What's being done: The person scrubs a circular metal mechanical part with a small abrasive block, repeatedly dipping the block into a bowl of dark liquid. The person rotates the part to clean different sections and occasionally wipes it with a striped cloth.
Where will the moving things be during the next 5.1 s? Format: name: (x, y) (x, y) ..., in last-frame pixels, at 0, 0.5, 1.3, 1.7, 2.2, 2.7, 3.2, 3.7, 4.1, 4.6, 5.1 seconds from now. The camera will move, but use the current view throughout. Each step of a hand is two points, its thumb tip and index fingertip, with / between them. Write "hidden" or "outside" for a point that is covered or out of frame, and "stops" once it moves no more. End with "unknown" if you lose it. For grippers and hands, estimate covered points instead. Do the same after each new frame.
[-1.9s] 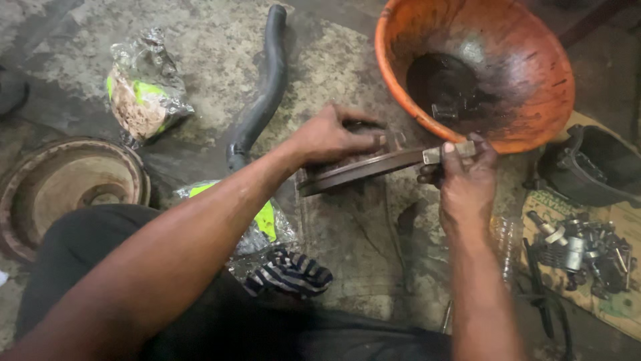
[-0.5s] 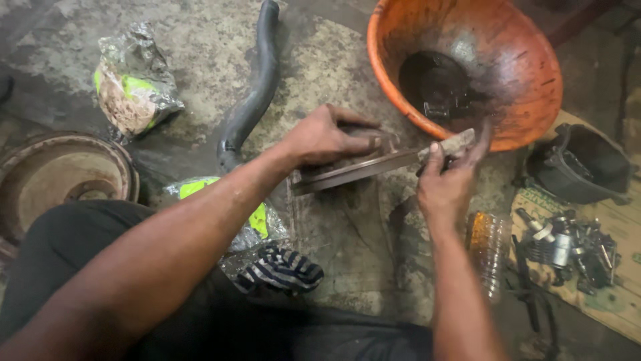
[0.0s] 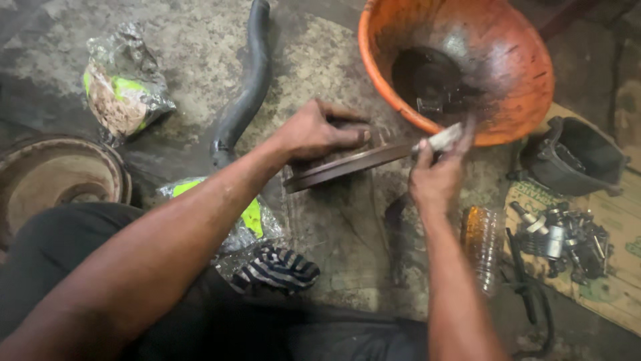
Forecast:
small flat gray abrasive block: (440, 139) (439, 142) (440, 141) (442, 136) (447, 131) (440, 129) (443, 132) (439, 130) (439, 141) (415, 142) (422, 138)
right hand: (422, 139)/(479, 110) (419, 139)/(473, 113) (418, 139)/(477, 113) (420, 138)/(480, 111) (419, 128)/(486, 101) (411, 134)/(480, 104) (412, 134)/(480, 100) (407, 135)/(477, 99) (423, 134)/(466, 120) (395, 143)/(450, 119) (399, 145)/(453, 111)

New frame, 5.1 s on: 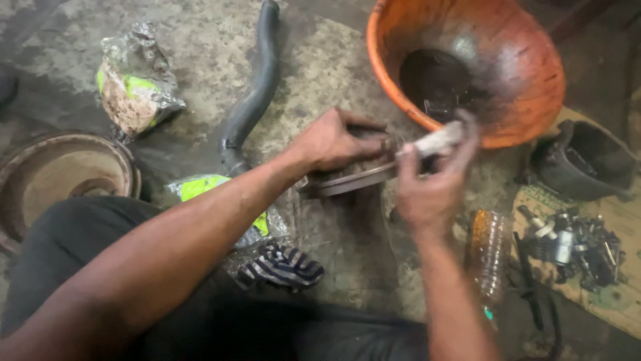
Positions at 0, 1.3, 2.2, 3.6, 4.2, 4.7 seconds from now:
round metal drum-shaped part: (359, 172) (345, 182) (354, 173) (357, 167) (360, 165) (354, 166)
small flat gray abrasive block: (435, 142) (403, 146) (419, 140) (445, 135) (452, 138) (389, 148)
left hand: (379, 147)/(379, 127) (385, 145)/(387, 126) (379, 137)/(378, 121) (376, 141)/(375, 126) (376, 137)/(374, 123) (371, 127)/(361, 117)
right hand: (412, 150)/(467, 117) (379, 166)/(421, 111) (398, 147)/(452, 122) (423, 140)/(480, 115) (419, 140)/(478, 112) (369, 159)/(426, 122)

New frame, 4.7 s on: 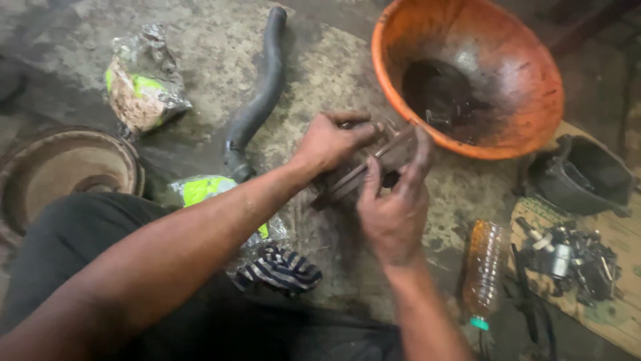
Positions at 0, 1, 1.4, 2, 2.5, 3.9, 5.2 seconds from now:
round metal drum-shaped part: (359, 169) (375, 178) (376, 185) (377, 177) (383, 190) (367, 181) (351, 169)
small flat gray abrasive block: (395, 153) (422, 154) (427, 161) (402, 181) (432, 170) (415, 146) (436, 156)
left hand: (377, 132)/(367, 121) (384, 143)/(368, 125) (391, 153)/(374, 131) (388, 147)/(372, 128) (396, 170)/(385, 141) (381, 138)/(378, 126) (363, 145)/(379, 131)
right hand: (374, 163)/(432, 128) (413, 159)/(428, 162) (427, 150)/(438, 151) (400, 187)/(414, 191) (428, 166)/(442, 175) (403, 159)/(426, 157) (444, 161)/(443, 153)

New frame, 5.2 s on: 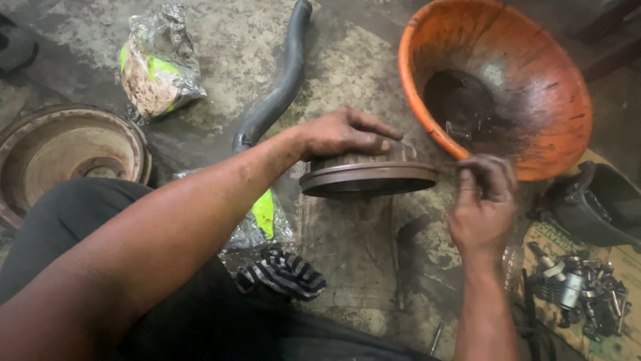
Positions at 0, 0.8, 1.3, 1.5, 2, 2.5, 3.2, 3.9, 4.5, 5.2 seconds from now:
small flat gray abrasive block: (456, 166) (449, 164) (436, 167) (450, 172) (425, 165) (444, 172) (443, 174) (463, 166) (449, 168) (448, 168)
right hand: (463, 172)/(463, 164) (447, 169)/(446, 159) (439, 180)/(437, 167) (450, 170)/(454, 159) (440, 178)/(438, 166) (452, 180)/(455, 154) (450, 183)/(449, 157) (461, 173)/(456, 166) (453, 166)/(456, 151) (455, 170)/(458, 154)

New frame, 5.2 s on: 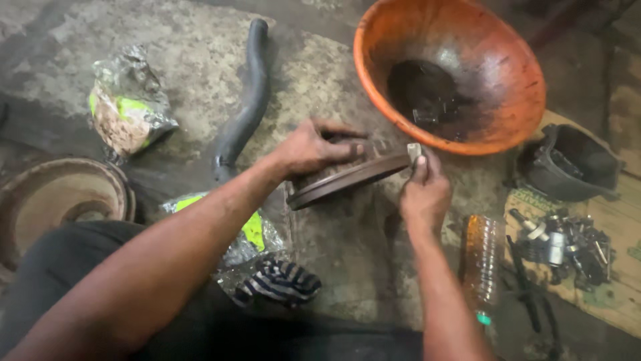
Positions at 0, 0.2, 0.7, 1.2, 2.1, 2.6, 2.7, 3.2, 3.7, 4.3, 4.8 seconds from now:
small flat gray abrasive block: (415, 155) (412, 149) (413, 150) (412, 148) (415, 155) (416, 153) (430, 164) (414, 176) (430, 159) (418, 142) (415, 147)
left hand: (355, 153)/(361, 136) (355, 151)/(361, 136) (356, 152)/(362, 137) (354, 154)/(361, 137) (354, 151)/(363, 133) (355, 150)/(363, 135) (357, 151)/(365, 134) (377, 151)/(359, 129) (368, 141)/(366, 130) (365, 139)/(365, 137) (356, 141)/(363, 136)
right hand: (421, 156)/(422, 140) (416, 155)/(421, 139) (418, 155)/(420, 141) (414, 155)/(415, 142) (421, 154)/(420, 144) (426, 151)/(426, 141) (436, 156)/(433, 149) (427, 163)/(405, 150) (438, 156)/(436, 160) (418, 137)/(422, 130) (420, 143)/(420, 138)

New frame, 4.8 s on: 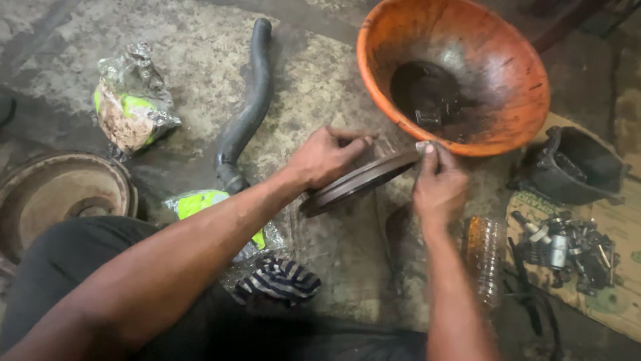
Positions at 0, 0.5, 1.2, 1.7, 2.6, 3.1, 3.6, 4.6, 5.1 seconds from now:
round metal drum-shaped part: (360, 178) (352, 175) (352, 191) (368, 190) (357, 181) (354, 179) (358, 173) (357, 178) (353, 179)
small flat gray abrasive block: (423, 150) (402, 144) (390, 159) (419, 192) (433, 156) (413, 150) (415, 141) (411, 140) (393, 146)
left hand: (363, 144)/(370, 139) (363, 142)/(370, 137) (374, 151)/(378, 146) (380, 157)/(386, 147) (368, 156)/(375, 137) (364, 146)/(371, 140) (358, 138)/(362, 134) (361, 146)/(367, 139) (363, 142)/(366, 136)
right hand: (428, 147)/(427, 142) (410, 150)/(414, 142) (409, 157)/(418, 152) (440, 181)/(423, 167) (443, 149)/(437, 150) (415, 148)/(417, 136) (411, 148)/(415, 134) (407, 147)/(412, 143) (394, 156)/(402, 150)

